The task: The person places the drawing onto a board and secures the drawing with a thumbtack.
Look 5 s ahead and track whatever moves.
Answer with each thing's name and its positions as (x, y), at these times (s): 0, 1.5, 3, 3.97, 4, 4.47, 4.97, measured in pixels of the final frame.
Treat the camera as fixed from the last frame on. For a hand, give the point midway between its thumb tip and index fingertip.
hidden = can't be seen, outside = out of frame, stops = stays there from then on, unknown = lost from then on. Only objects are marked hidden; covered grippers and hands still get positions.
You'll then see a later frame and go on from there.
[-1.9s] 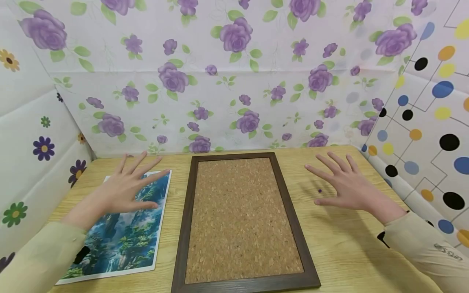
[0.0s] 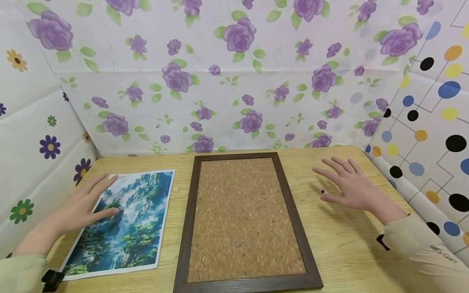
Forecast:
left hand: (119, 191) (109, 202) (103, 211) (97, 215) (97, 215) (96, 216) (97, 207)

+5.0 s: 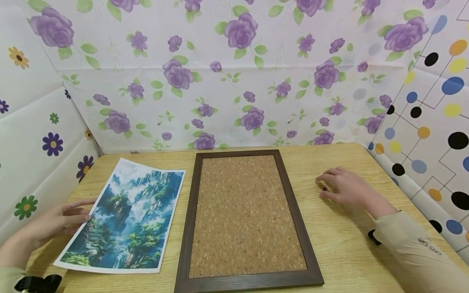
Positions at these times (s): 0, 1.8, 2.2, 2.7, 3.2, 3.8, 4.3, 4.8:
landscape drawing: (132, 215) hidden (178, 172) (192, 173) (209, 179) (224, 187) (230, 192) (234, 196)

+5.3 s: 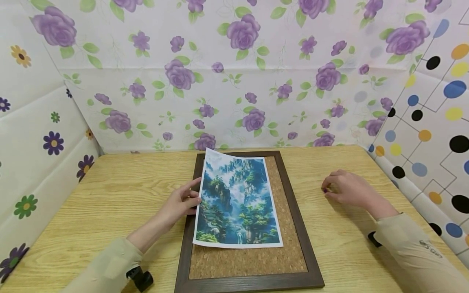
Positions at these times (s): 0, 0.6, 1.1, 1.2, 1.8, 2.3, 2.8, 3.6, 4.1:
landscape drawing: (237, 199) (241, 204) (243, 207) stops
small dark blue thumbtack: (325, 190) (325, 190) (325, 190) (325, 190) (325, 190) (325, 190) (325, 190) (324, 189) (323, 181)
left hand: (200, 186) (204, 192) (205, 194) (205, 195) (205, 198) (204, 198) stops

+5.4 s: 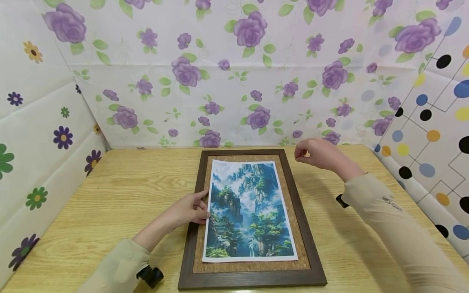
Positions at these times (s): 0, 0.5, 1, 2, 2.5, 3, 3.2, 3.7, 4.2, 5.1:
small dark blue thumbtack: (296, 160) (280, 155) (269, 153) (249, 156) (245, 161) stops
right hand: (292, 160) (277, 155) (266, 153) (247, 157) (243, 162) stops

